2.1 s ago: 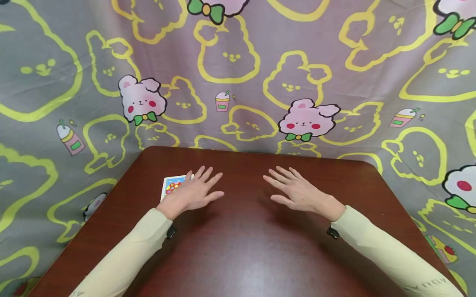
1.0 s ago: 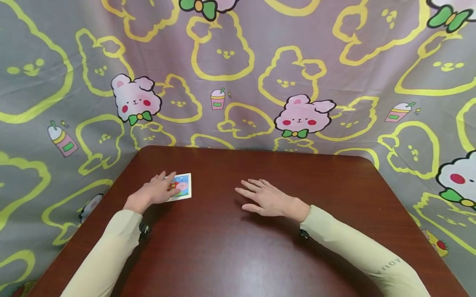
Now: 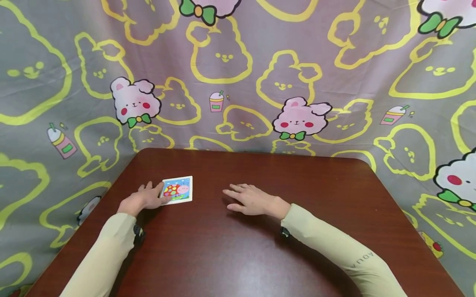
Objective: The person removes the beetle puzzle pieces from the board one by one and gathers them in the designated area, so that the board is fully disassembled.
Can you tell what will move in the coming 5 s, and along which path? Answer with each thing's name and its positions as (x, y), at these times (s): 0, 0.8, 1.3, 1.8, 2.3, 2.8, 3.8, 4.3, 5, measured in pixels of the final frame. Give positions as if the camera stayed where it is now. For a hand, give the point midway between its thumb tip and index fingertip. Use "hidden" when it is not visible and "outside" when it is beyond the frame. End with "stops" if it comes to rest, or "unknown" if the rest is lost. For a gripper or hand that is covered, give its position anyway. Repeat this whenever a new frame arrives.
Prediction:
white beetle puzzle board: (179, 192) (188, 196) (193, 198) (198, 199) (201, 201) (209, 199) (231, 194) (245, 194) (260, 196)
right hand: (225, 200) (224, 202) (217, 203) (210, 203) (212, 204) unknown

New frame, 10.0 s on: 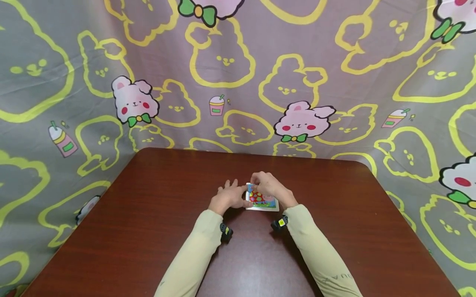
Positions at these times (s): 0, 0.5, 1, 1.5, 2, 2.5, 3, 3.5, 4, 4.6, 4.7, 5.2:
blue and red corner puzzle piece: (251, 187) (254, 184) (265, 182) (280, 179) (292, 182) (299, 185) stops
right hand: (251, 187) (254, 184) (264, 182) (281, 178) (292, 181) (300, 184) (301, 184) (296, 181) (286, 179) (268, 182) (267, 183) (263, 188)

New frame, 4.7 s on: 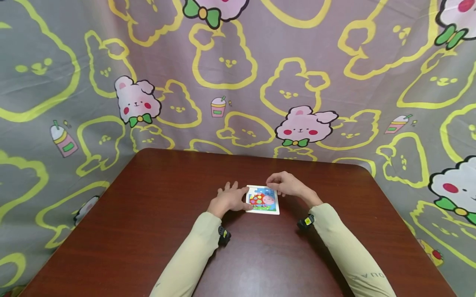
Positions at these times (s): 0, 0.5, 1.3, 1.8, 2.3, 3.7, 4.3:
right hand: (267, 186) (263, 191) (262, 196) (262, 197) (262, 196) (261, 196) (263, 191)

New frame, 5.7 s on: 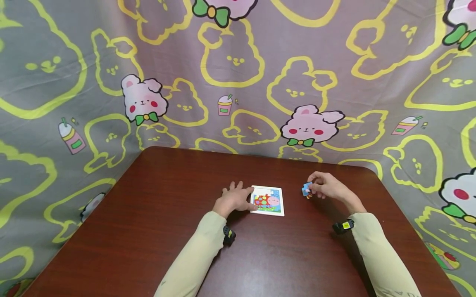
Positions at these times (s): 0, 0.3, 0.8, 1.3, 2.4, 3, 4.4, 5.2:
blue edge puzzle piece: (307, 186) (314, 188) (321, 191) (320, 193) stops
right hand: (308, 186) (315, 187) (324, 190) (324, 193) (299, 182) (281, 189) (275, 199) (275, 197)

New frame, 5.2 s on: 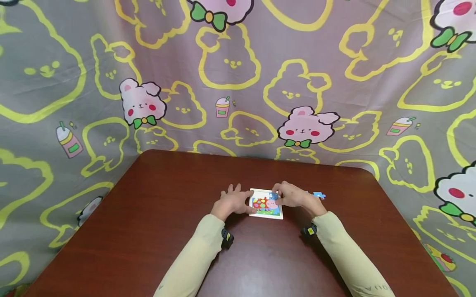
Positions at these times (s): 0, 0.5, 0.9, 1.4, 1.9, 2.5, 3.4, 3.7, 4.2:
blue corner puzzle piece: (274, 196) (274, 194) (271, 191) (279, 189) (291, 187) (310, 186) (333, 194) stops
right hand: (274, 198) (273, 197) (272, 191) (278, 188) (292, 188) (313, 187) (333, 193) stops

